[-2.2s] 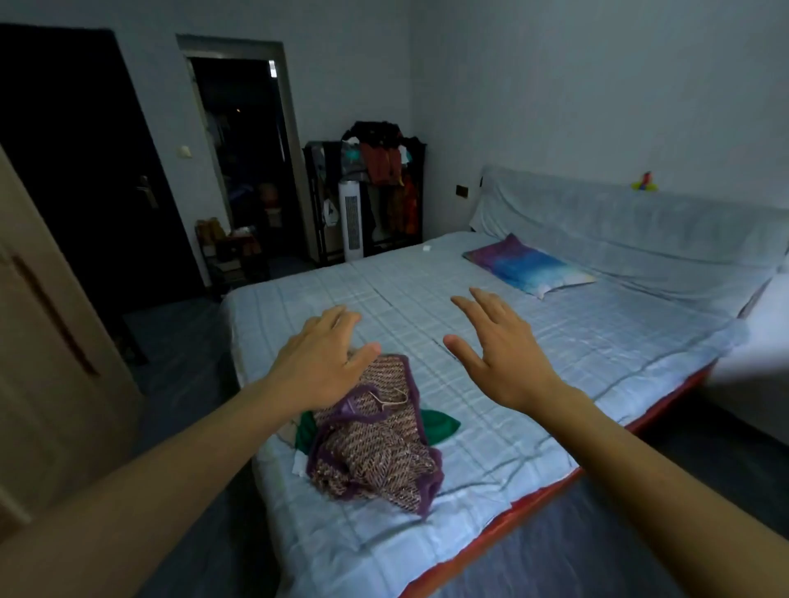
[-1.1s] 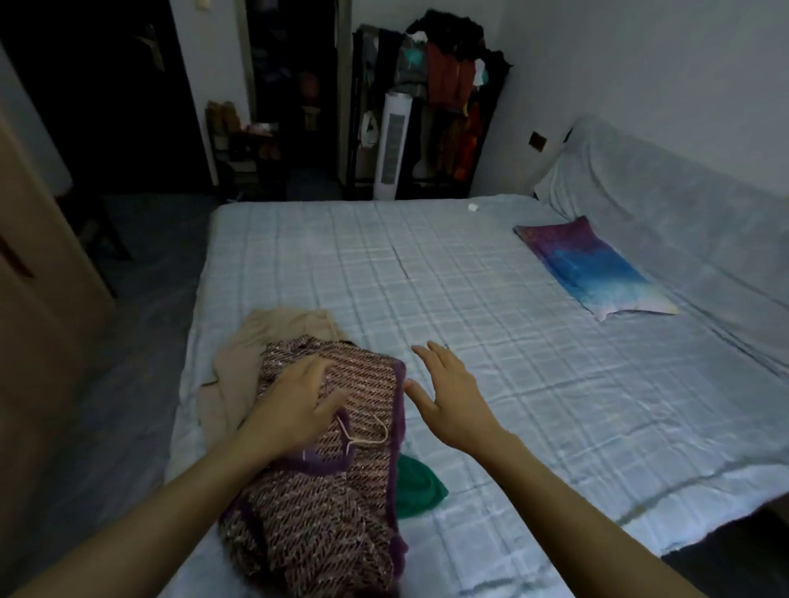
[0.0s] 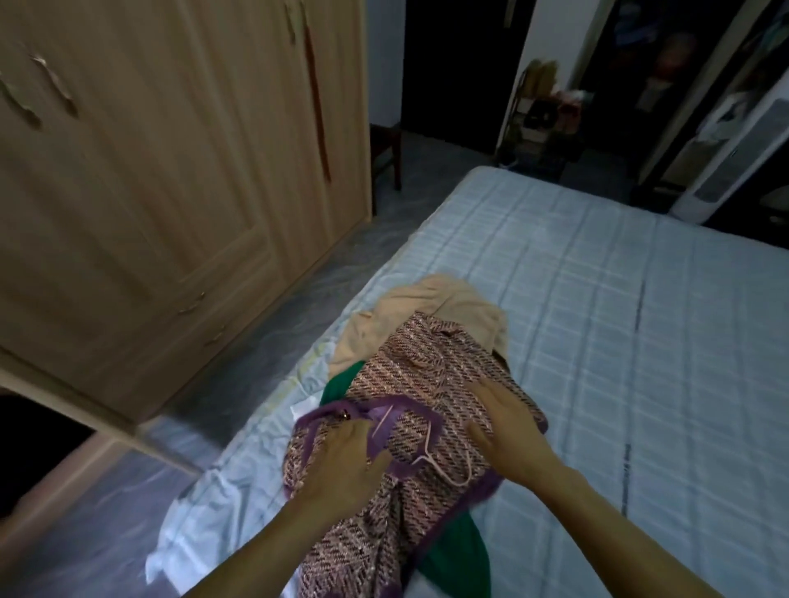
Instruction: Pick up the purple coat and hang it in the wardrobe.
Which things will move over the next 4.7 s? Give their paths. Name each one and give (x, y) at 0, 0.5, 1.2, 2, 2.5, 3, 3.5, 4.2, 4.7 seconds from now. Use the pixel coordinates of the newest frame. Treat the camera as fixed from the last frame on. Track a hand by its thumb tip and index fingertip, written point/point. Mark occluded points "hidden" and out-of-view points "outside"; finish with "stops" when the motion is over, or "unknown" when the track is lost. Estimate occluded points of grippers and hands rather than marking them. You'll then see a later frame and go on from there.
purple tweed coat on a hanger: (401, 450) (401, 450) (399, 449) (402, 462) (162, 540) outside outside outside outside
left hand: (390, 448)/(377, 438) (410, 474)/(395, 456) (381, 494)/(384, 473) (328, 402)/(336, 380) unknown
right hand: (464, 423)/(467, 384) (452, 416)/(429, 404) (428, 405)/(422, 403) (479, 372)/(478, 360) unknown

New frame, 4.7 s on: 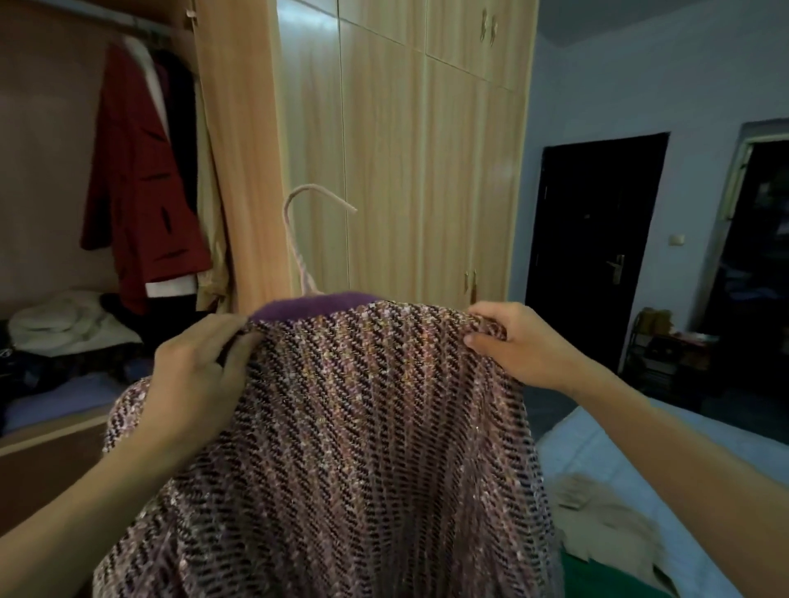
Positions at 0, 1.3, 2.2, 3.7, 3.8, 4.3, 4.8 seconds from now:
purple tweed coat on a hanger: (345, 456) (228, 487) (142, 378) outside outside outside (8, 348)
left hand: (252, 328)/(254, 324) (115, 377)/(136, 358) (25, 307)/(30, 303) outside outside outside outside
right hand: (464, 336)/(459, 335) (351, 346)/(357, 371) (228, 297)/(239, 310) outside outside (20, 297)/outside (45, 275)/(15, 259)

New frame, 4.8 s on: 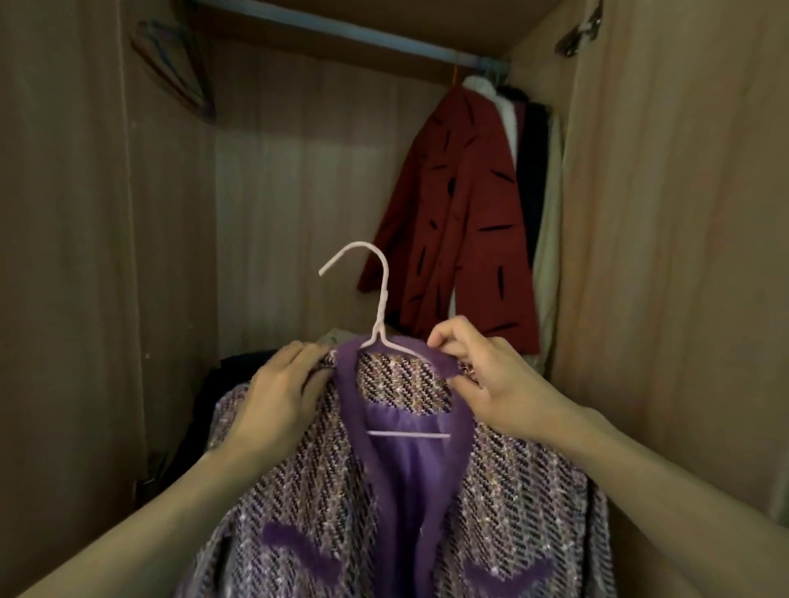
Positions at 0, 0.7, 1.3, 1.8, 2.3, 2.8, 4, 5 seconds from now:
purple tweed coat on a hanger: (401, 487) (369, 386) (374, 234) (353, 191) (362, 175) (407, 132) (417, 230) (417, 230)
left hand: (330, 367)/(334, 353) (316, 276)/(313, 264) (309, 156)/(312, 142) (313, 133)/(317, 123) (329, 126)/(334, 116) (385, 87)/(396, 78) (416, 184)/(412, 164) (425, 229)/(428, 214)
right hand: (450, 374)/(432, 349) (449, 310)/(446, 294) (429, 183)/(427, 173) (408, 147)/(406, 140) (406, 137)/(405, 134) (453, 103)/(451, 102) (438, 191)/(458, 161) (433, 238)/(450, 214)

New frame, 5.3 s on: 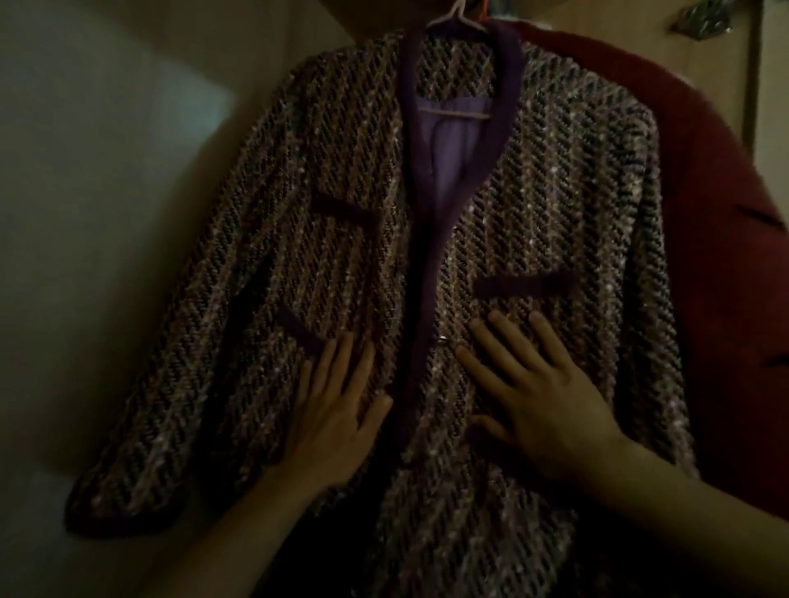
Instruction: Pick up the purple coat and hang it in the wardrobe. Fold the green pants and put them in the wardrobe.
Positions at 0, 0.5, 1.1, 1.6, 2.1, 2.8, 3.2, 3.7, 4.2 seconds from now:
left hand: (383, 392)/(366, 339) (370, 381)/(355, 330) (563, 459)/(490, 339) unknown
right hand: (474, 410)/(475, 354) (447, 396)/(443, 343) (644, 510)/(576, 372) unknown

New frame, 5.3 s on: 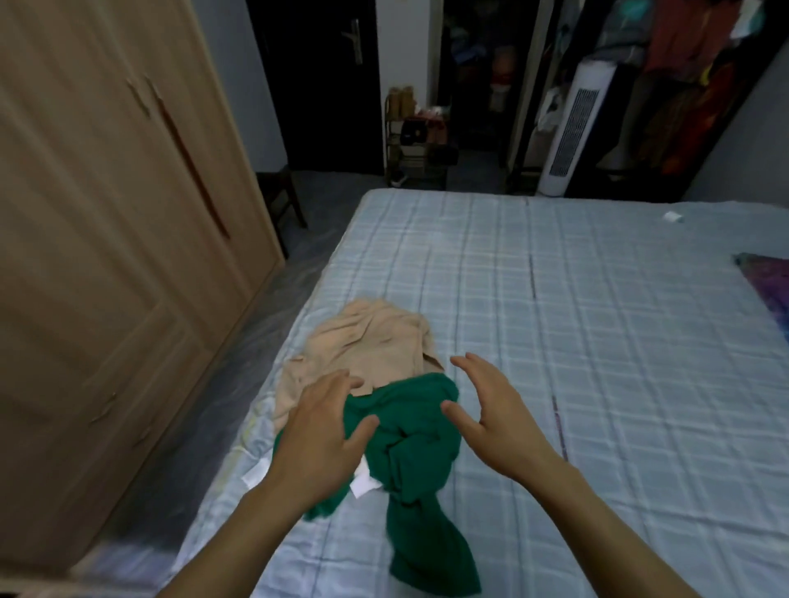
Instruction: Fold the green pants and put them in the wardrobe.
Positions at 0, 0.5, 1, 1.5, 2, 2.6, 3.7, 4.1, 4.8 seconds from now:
green pants: (407, 450) (407, 450) (407, 450) (407, 447) (414, 414) (450, 332) (522, 370) (527, 359) (430, 374)
left hand: (377, 416)/(365, 382) (374, 393)/(365, 372) (395, 398)/(387, 384) (398, 409)/(392, 399) (399, 369)/(393, 361) (417, 290)/(407, 270) (475, 265)/(490, 205) (478, 185)/(491, 186) (511, 193)/(526, 194)
right hand: (444, 400)/(453, 354) (427, 383)/(431, 348) (435, 404)/(443, 384) (440, 419)/(447, 414) (454, 369)/(458, 361) (518, 279)/(517, 264) (595, 172)/(580, 178) (665, 213)/(655, 205) (520, 224)/(506, 233)

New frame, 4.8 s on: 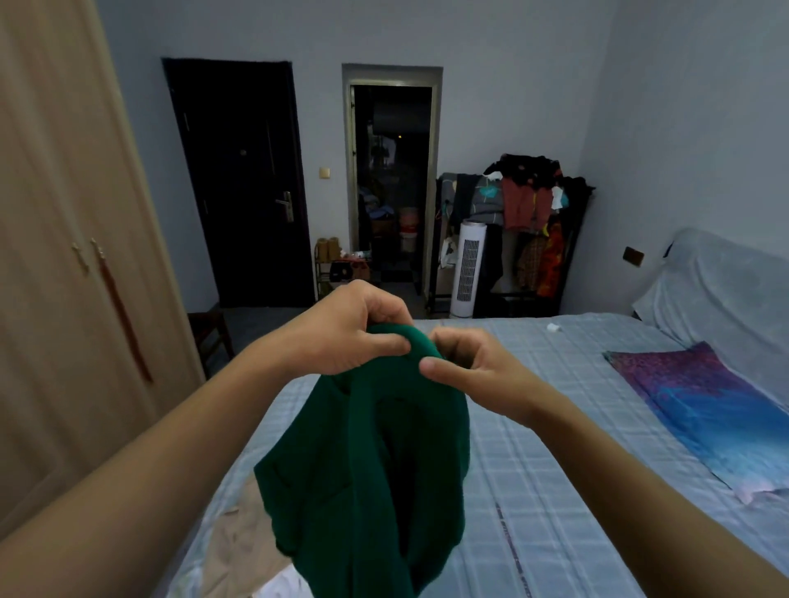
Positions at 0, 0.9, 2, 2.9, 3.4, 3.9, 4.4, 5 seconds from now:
green pants: (376, 469) (359, 440) (445, 464) (327, 445) (354, 399) (377, 310) (397, 351) (383, 365)
left hand: (411, 342)/(419, 343) (287, 305)/(289, 310) (421, 316)/(418, 324) (210, 247)/(218, 255) (236, 249)/(232, 249) (217, 48)/(222, 29) (256, 213)/(261, 207) (243, 232)/(218, 245)
right hand: (418, 360)/(413, 364) (454, 353)/(457, 356) (432, 323)/(440, 323) (450, 402)/(454, 390) (508, 318)/(509, 319) (572, 145)/(571, 148) (582, 229)/(587, 229) (567, 245)/(564, 244)

